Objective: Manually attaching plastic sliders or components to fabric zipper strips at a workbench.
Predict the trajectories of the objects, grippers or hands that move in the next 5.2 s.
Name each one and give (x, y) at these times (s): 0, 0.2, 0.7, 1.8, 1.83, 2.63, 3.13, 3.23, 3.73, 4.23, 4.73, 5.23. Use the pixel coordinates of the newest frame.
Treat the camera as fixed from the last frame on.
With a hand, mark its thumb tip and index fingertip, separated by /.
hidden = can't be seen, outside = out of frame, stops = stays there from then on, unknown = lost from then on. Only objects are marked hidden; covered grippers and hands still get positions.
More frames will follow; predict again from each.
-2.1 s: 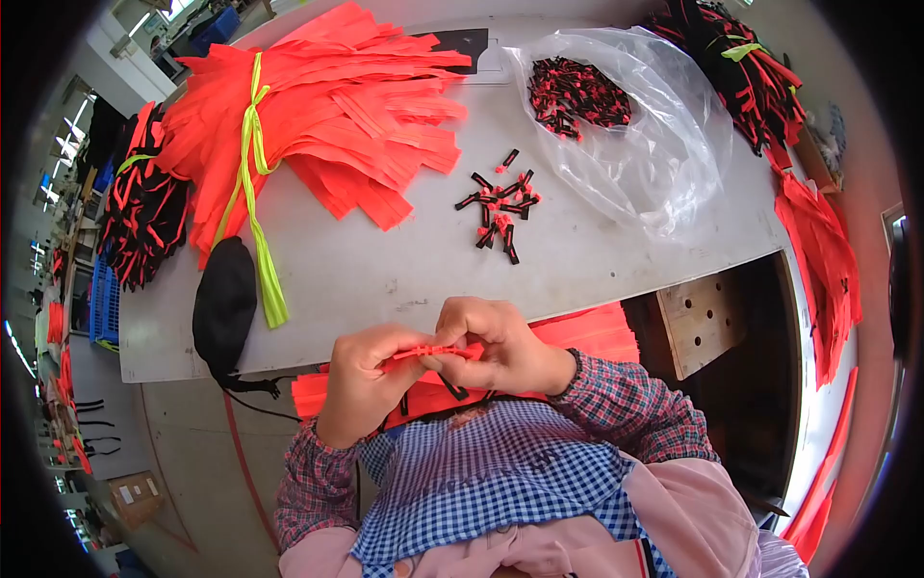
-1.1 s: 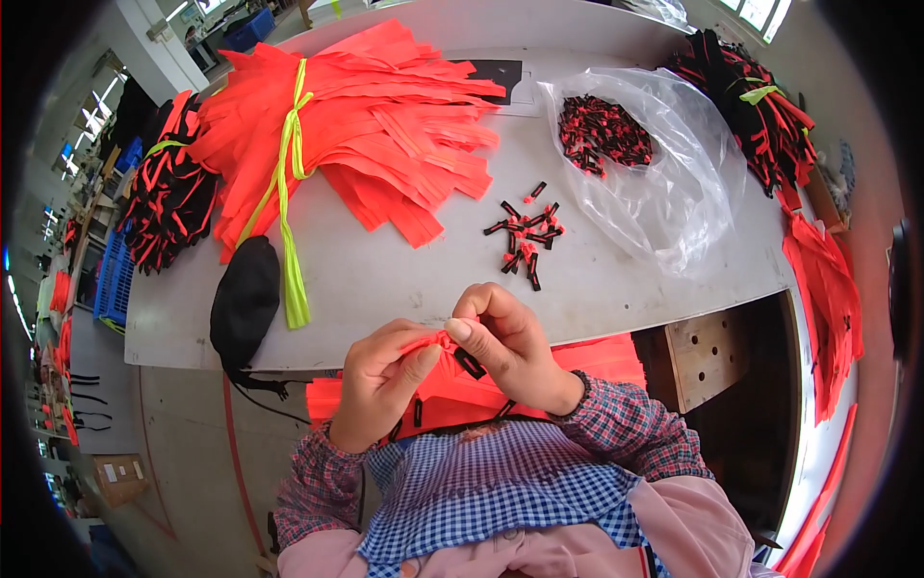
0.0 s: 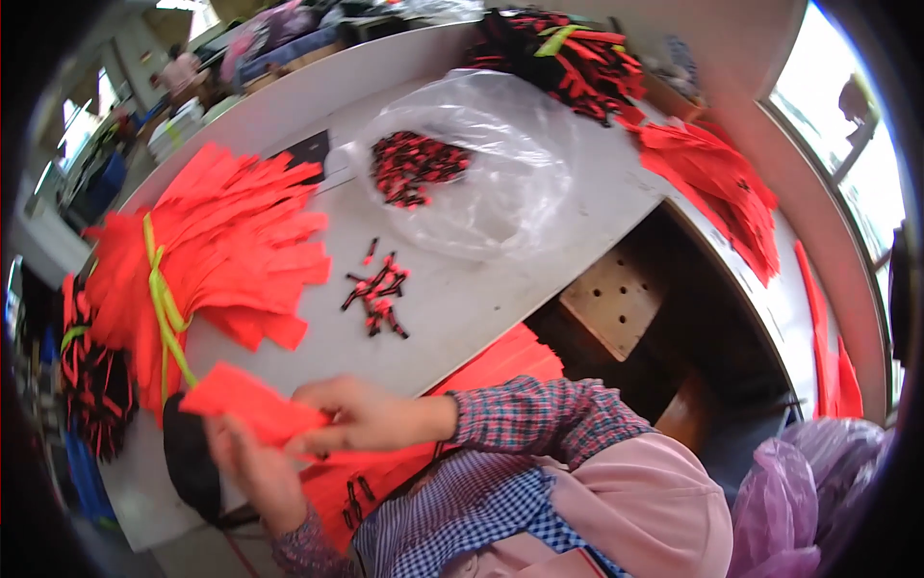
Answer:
neon orange zipper strip: (271, 415) (292, 379) (307, 366) (316, 421) (323, 422) (345, 429) (360, 431) (367, 448) (399, 450) (390, 436) stops
zipper slider with black pull: (322, 413) (319, 409) (335, 402) (416, 436) (412, 435) (311, 416) (287, 427) (298, 460) hidden hidden hidden hidden
left hand: (225, 424)/(230, 393) (277, 408)/(296, 385) (322, 396)/(326, 377) (324, 423)/(328, 414) (337, 425)/(342, 416) (298, 417)/(305, 410) (267, 433)/(269, 427) (281, 465)/(286, 458) (377, 506)/(348, 480) (337, 435)/(322, 403) (246, 272)/(248, 256) (255, 271)/(251, 266)
right hand: (302, 448)/(302, 435) (293, 392)/(288, 378) (300, 374)/(296, 376) (386, 437)/(401, 428) (383, 437)/(397, 428) (408, 438)/(432, 422) (486, 417)/(498, 399) (490, 413)/(496, 396) (435, 397)/(420, 379) (375, 310)/(367, 288) (398, 318)/(388, 298) (407, 327)/(396, 308)

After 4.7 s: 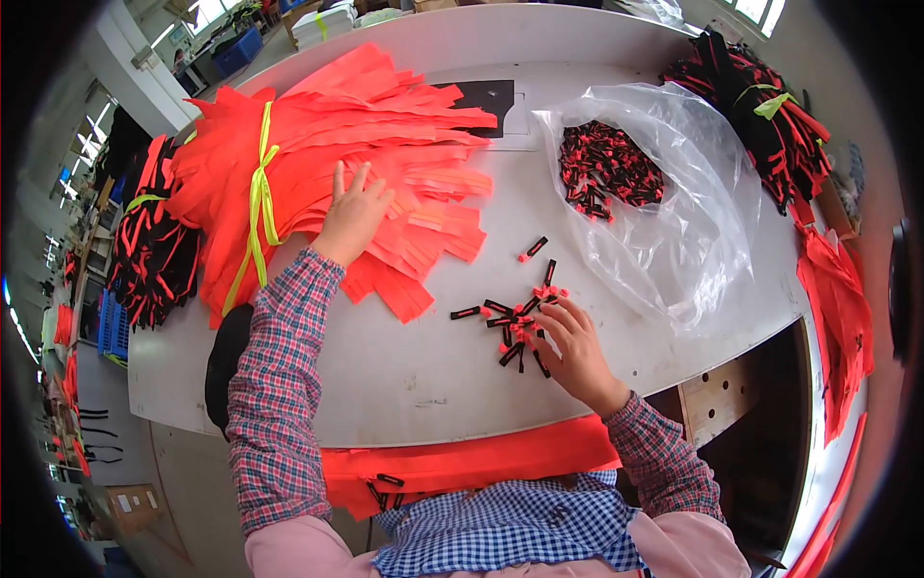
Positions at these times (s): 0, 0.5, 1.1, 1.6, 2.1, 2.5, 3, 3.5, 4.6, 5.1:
neon orange zipper strip: hidden (386, 208) (369, 404) (385, 404) (407, 397) (415, 406) (409, 403) (422, 428) (430, 414) (430, 414)
zipper slider with black pull: hidden hidden (464, 322) (464, 322) (464, 322) (468, 318) (492, 350) hidden (464, 506) (487, 492)
left hand: (376, 210)/(385, 192) (387, 213)/(384, 204) (444, 480)/(456, 461) (470, 483)/(466, 469) (470, 477)/(469, 469) (446, 474)/(442, 465) (434, 459)/(428, 448) (463, 477)/(459, 464) (447, 471)/(453, 443) (462, 473)/(460, 438)
right hand: (537, 341)/(538, 316) (545, 357)/(544, 335) (467, 483)/(458, 457) (483, 484)/(479, 477) (477, 447)/(478, 463) (494, 326)/(499, 320) (506, 357)/(501, 349) (474, 489)/(474, 468) (478, 474)/(463, 472) (473, 473)/(463, 461)

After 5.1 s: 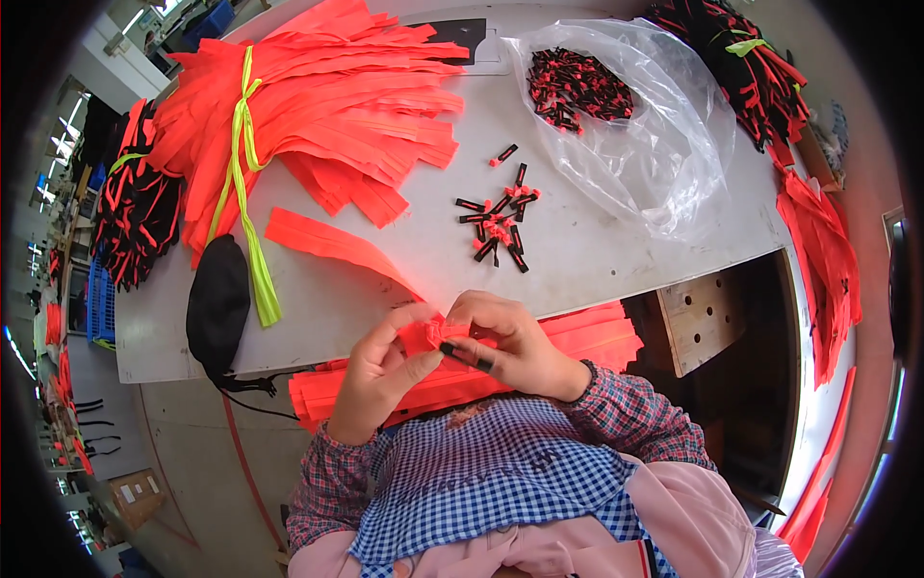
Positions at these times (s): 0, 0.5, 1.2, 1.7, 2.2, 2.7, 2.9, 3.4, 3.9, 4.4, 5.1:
neon orange zipper strip: (401, 283) (416, 293) (413, 303) (406, 302) (402, 295) (507, 268) (449, 325) (209, 396) (283, 394) (322, 412) (334, 413)
zipper slider with black pull: (462, 354) (445, 363) (451, 386) (460, 390) (444, 391) (456, 319) (414, 350) (224, 410) hidden hidden hidden
left hand: (437, 350)/(434, 312) (441, 369)/(446, 349) (443, 376)/(447, 360) (453, 373)/(450, 357) (469, 362)/(466, 343) (337, 369)/(334, 348) (236, 399)/(233, 388) (82, 476)/(82, 466) (389, 339)/(387, 325) (426, 327)/(425, 310) (449, 339)/(446, 326)
right hand: (449, 348)/(437, 334) (449, 383)/(447, 354) (455, 392)/(447, 370) (453, 385)/(452, 368) (478, 318)/(483, 317) (738, 181)/(714, 166) (659, 212)/(638, 207) (496, 230)/(485, 217) (486, 188)/(488, 178) (440, 323)/(434, 319) (482, 248)/(477, 239)

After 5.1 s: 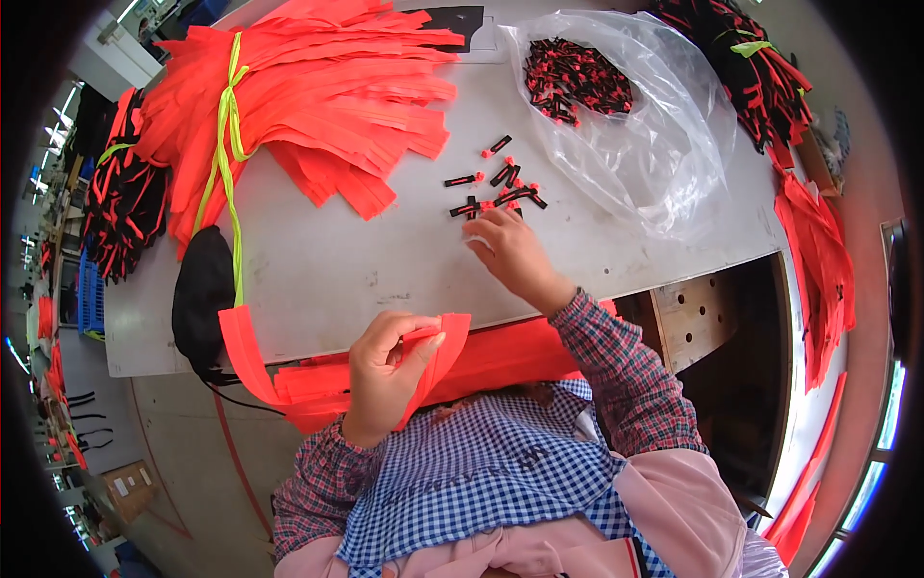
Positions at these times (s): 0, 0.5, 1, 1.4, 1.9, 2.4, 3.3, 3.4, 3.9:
neon orange zipper strip: (318, 415) (312, 414) (312, 421) (312, 420) (313, 417) (312, 418) (388, 407) stops
zipper slider with black pull: hidden (509, 207) (474, 355) (479, 356) (462, 338) (429, 349) (439, 367) (434, 363) (408, 368)
left hand: (435, 339)/(432, 326) (421, 326)/(417, 311) (439, 334)/(438, 317) (443, 336)/(440, 320) (443, 333)/(441, 313) (419, 327)/(422, 291) (431, 340)/(441, 318) (423, 340)/(432, 315) (412, 338)/(423, 312)
right hand: (471, 242)/(467, 233) (511, 205)/(504, 193) (461, 325)/(453, 311) (462, 328)/(453, 317) (455, 317)/(452, 305) (456, 327)/(448, 333) (450, 327)/(456, 338) (446, 334)/(441, 341) (441, 349)/(429, 352)

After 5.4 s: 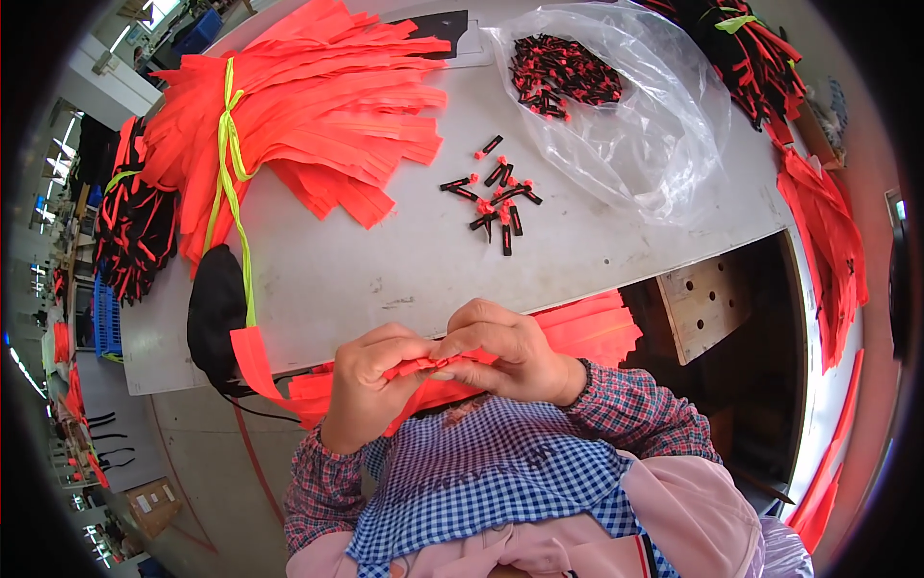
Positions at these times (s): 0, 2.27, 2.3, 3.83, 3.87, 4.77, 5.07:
neon orange zipper strip: (315, 407) (470, 365) (470, 363) (450, 372) stops
neon orange zipper strip: hidden hidden hidden outside outside (289, 308) (361, 317)
zipper slider with black pull: (433, 366) (400, 395) stops
left hand: (433, 364)/(435, 348) (396, 375)/(392, 340) (396, 372)/(393, 338) (256, 1)/outside outside (285, 303)/(278, 288) (382, 321)/(359, 280)
right hand: (443, 377)/(438, 357) (502, 204)/(489, 180) (502, 213)/(488, 188) (521, 247)/(506, 232) (519, 250)/(505, 234) (414, 357)/(405, 284) (419, 333)/(413, 309)

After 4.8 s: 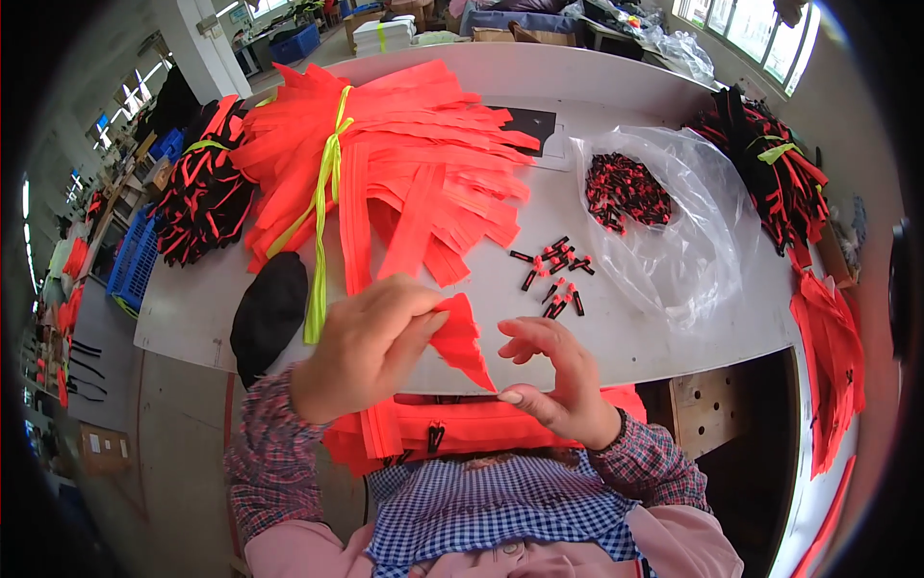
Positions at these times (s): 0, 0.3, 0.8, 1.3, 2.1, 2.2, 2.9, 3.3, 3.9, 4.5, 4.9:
neon orange zipper strip: (433, 318) (455, 349) (443, 376) (443, 365) (385, 338) stops
zipper slider with black pull: hidden hidden hidden hidden hidden hidden hidden (559, 287) (530, 396) (505, 372) (506, 401)
left hand: (432, 313)/(429, 300) (469, 357)/(462, 320) (469, 401)/(473, 378) (448, 392)/(444, 342) (484, 417)/(490, 388) (482, 416)/(487, 394) (483, 401)/(487, 391) (478, 395)/(477, 382) (493, 385)/(494, 372) stops
right hand: (499, 386)/(509, 330) (499, 373)/(499, 353) (485, 395)/(482, 383) (468, 399)/(467, 378) (495, 421)/(491, 404) (494, 422)/(494, 410) (511, 354)/(509, 359) (556, 298)/(562, 298) (532, 377)/(515, 369) (510, 385)/(509, 366) (509, 382)/(503, 373)

